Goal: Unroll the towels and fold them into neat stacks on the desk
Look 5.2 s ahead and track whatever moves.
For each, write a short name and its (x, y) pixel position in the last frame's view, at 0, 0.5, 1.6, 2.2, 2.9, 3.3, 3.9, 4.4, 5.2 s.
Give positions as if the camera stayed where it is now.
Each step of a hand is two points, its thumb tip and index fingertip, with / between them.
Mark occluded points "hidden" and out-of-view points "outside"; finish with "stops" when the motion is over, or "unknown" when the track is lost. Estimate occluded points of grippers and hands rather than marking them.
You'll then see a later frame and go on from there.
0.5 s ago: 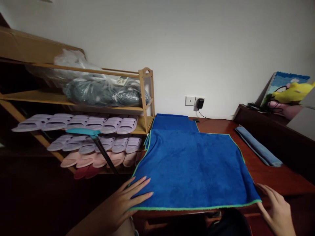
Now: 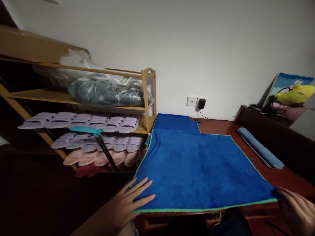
blue towel with green trim: (194, 170) (196, 170) (192, 164) (192, 159) (197, 155) (196, 162) stops
left hand: (138, 208)/(155, 198) (145, 205)/(158, 185) (159, 130)/(159, 130) (155, 125)/(158, 123) (161, 124)/(163, 121) (170, 136)/(167, 129) (172, 136)/(172, 129) (192, 138)/(191, 133) (205, 155)/(205, 145)

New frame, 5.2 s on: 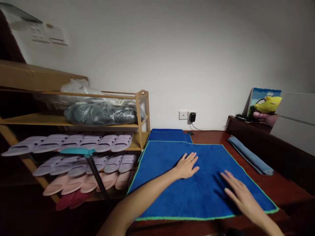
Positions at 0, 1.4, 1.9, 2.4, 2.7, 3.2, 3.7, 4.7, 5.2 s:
blue towel with green trim: (190, 177) (197, 177) (197, 178) (191, 176) (202, 168) (198, 157) (195, 147) (197, 158) (185, 199)
left hand: (198, 168)/(198, 157) (192, 142)/(191, 142) (192, 141)/(191, 138) (183, 120)/(184, 123) (169, 111)/(167, 113) (153, 118)/(150, 117) (147, 114)/(147, 111) (131, 116)/(129, 119) (85, 154)/(88, 155)
right hand: (226, 195)/(221, 176) (207, 214)/(198, 227) unknown

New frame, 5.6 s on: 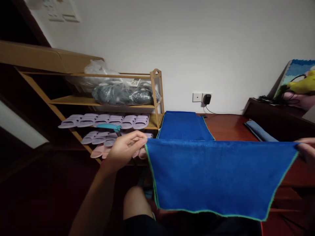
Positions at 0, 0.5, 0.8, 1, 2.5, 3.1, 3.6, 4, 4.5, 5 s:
blue towel with green trim: (217, 177) (204, 168) (201, 163) (200, 161) (196, 160) (199, 158) (198, 162) (200, 165) (203, 170) (205, 173)
folded blue towel with green trim: (184, 127) (184, 127) (184, 127) (184, 127) (184, 127) (184, 127) (185, 121) (186, 125) (189, 132) (188, 133)
left hand: (147, 140)/(146, 141) (164, 131)/(162, 134) (166, 128)/(163, 132) (166, 127)/(165, 130) (192, 146)/(190, 133) (183, 138)/(180, 129) (180, 136)/(176, 129) unknown

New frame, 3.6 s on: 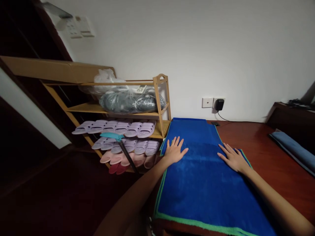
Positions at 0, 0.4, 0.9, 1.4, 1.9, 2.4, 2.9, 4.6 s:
blue towel with green trim: (209, 185) (212, 191) (215, 200) (218, 206) (225, 212) (224, 228) (217, 198) (199, 163)
folded blue towel with green trim: (193, 132) (194, 138) (196, 151) (194, 157) stops

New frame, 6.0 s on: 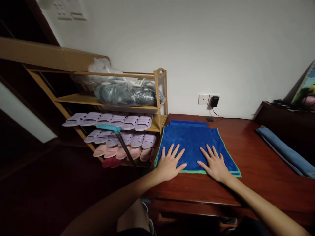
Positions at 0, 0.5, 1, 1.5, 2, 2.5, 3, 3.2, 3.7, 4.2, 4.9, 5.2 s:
blue towel with green trim: (193, 147) (190, 134) (190, 132) stops
folded blue towel with green trim: (188, 124) (187, 116) stops
light blue-grey towel: (285, 151) (285, 151) (285, 151) (285, 151) (282, 151) (260, 170) (245, 184) (234, 185) (231, 188) (232, 192) (229, 195) (223, 187)

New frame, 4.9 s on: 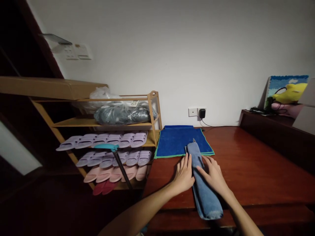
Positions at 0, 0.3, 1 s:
light blue-grey towel: (202, 180) (204, 179) (209, 177)
left hand: (193, 176)/(192, 155) (198, 178)/(193, 163) (204, 188)/(204, 171)
right hand: (198, 167)/(200, 156) (206, 170)/(202, 158) (209, 186)/(204, 170)

